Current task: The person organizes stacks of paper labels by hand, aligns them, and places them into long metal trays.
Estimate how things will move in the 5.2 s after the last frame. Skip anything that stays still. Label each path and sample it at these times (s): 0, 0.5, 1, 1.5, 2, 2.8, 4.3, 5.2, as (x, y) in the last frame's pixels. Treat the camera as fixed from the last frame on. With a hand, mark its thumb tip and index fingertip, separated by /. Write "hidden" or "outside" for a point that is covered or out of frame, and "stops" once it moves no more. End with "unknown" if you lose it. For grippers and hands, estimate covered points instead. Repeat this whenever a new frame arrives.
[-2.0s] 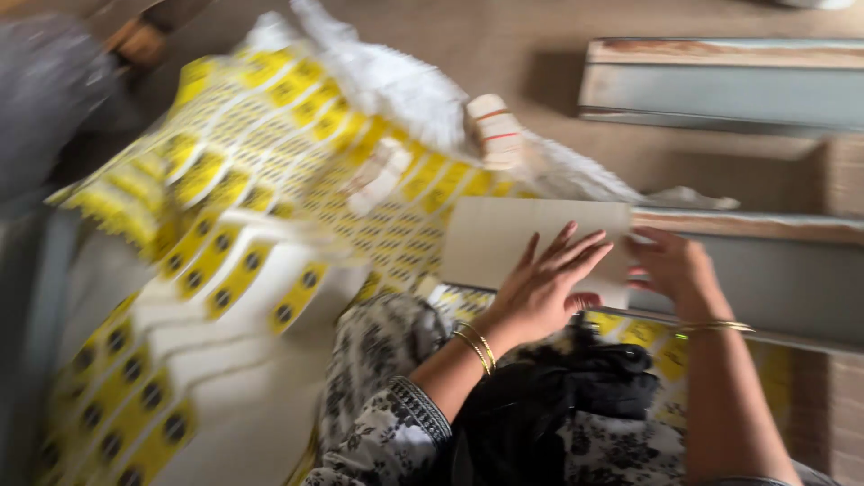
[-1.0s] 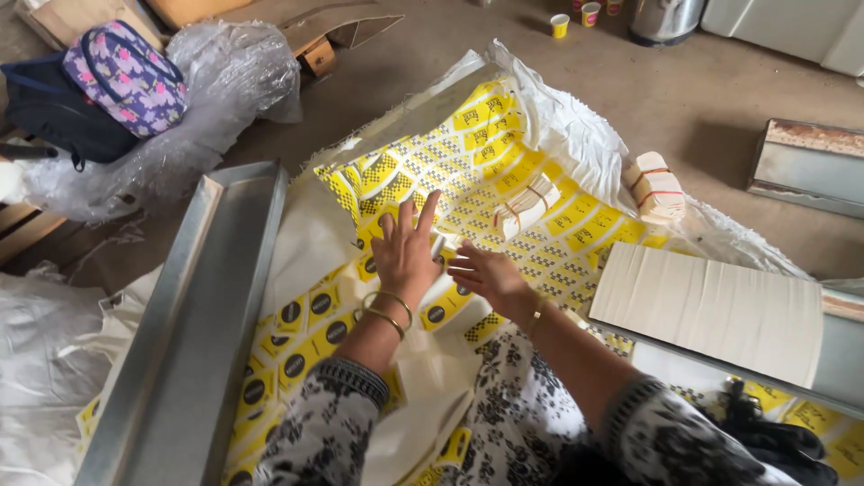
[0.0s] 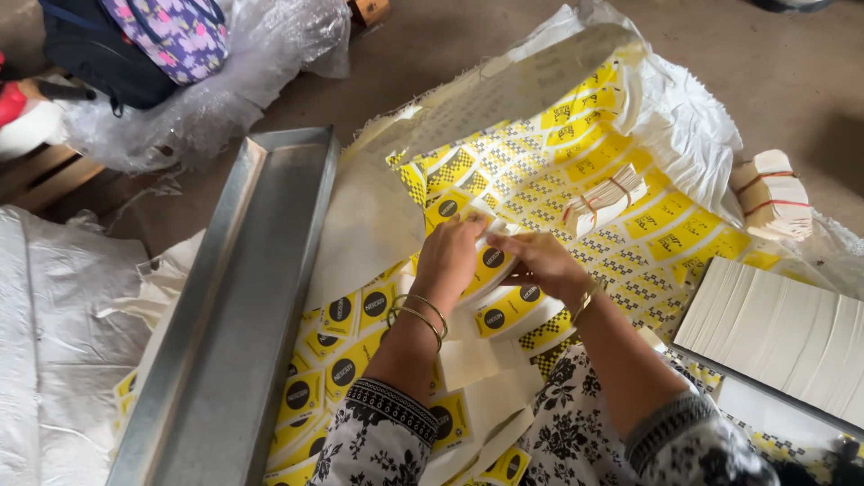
stack of yellow paper labels: (486, 266) (479, 262) (474, 258) (495, 260) (490, 263) (482, 257) (584, 454) (612, 451)
left hand: (473, 230)/(483, 218) (463, 243)/(491, 219) (518, 260)/(483, 229) (501, 275)/(501, 212) (505, 254)/(507, 203) (469, 229)/(486, 206) (565, 448)/(564, 433) (590, 457)/(568, 385)
right hand: (493, 237)/(492, 251) (487, 246)/(504, 258) (553, 269)/(548, 263) (552, 275)/(542, 273) (503, 232)/(491, 246) (491, 249)/(491, 250) (635, 463)/(621, 427) (649, 464)/(635, 418)

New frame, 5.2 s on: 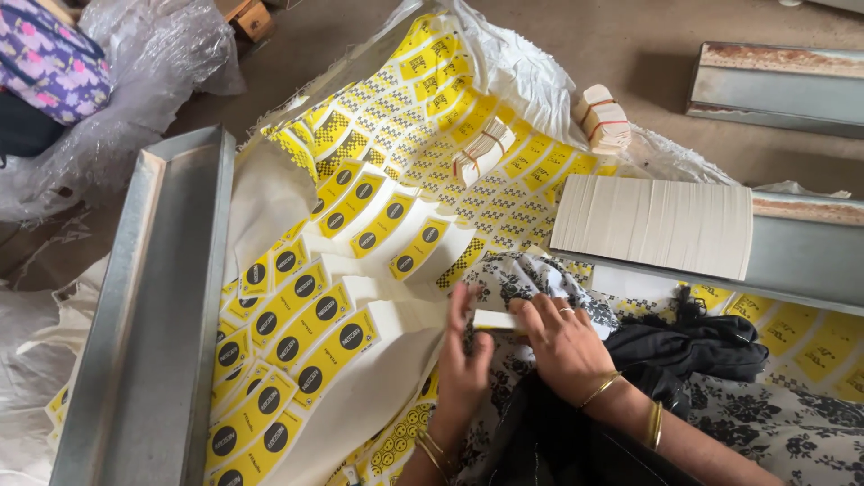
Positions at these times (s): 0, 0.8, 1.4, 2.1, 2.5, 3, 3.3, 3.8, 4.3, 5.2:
stack of yellow paper labels: (497, 321) (826, 222) (797, 200) (779, 206) (766, 219) stops
stack of yellow paper labels: (419, 248) (419, 248) (419, 248) (419, 248) (419, 248) (419, 248) (442, 220) (450, 209) (439, 224) (526, 268)
left hand: (485, 333)/(458, 282) (711, 237)/(707, 186) (794, 269)/(805, 203) (796, 263)/(793, 186) (732, 253)/(734, 208) (443, 233)/(440, 212) (458, 236)/(430, 197) (479, 218)/(466, 189) (432, 229)/(430, 218) (536, 284)/(520, 208)
right hand: (538, 335)/(522, 302) (827, 212)/(832, 210) (793, 201)/(788, 201) (765, 216)/(768, 185) (758, 229)/(756, 197) (712, 189)/(713, 175) (509, 184)/(477, 213) (444, 213)/(448, 227) (432, 211)/(438, 224) (542, 280)/(537, 225)

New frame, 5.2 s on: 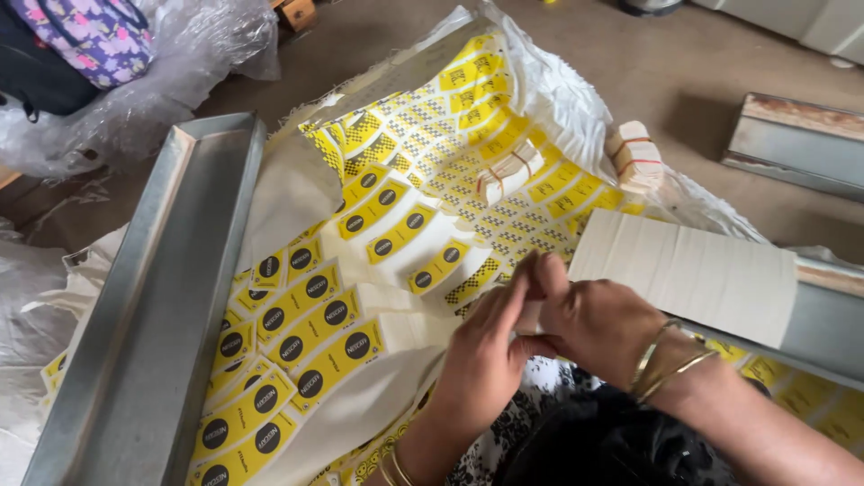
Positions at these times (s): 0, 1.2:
stack of yellow paper labels: (532, 317) (504, 357)
left hand: (541, 338)/(533, 258) (437, 374)/(441, 325)
right hand: (546, 328)/(548, 269) (546, 368)/(525, 329)

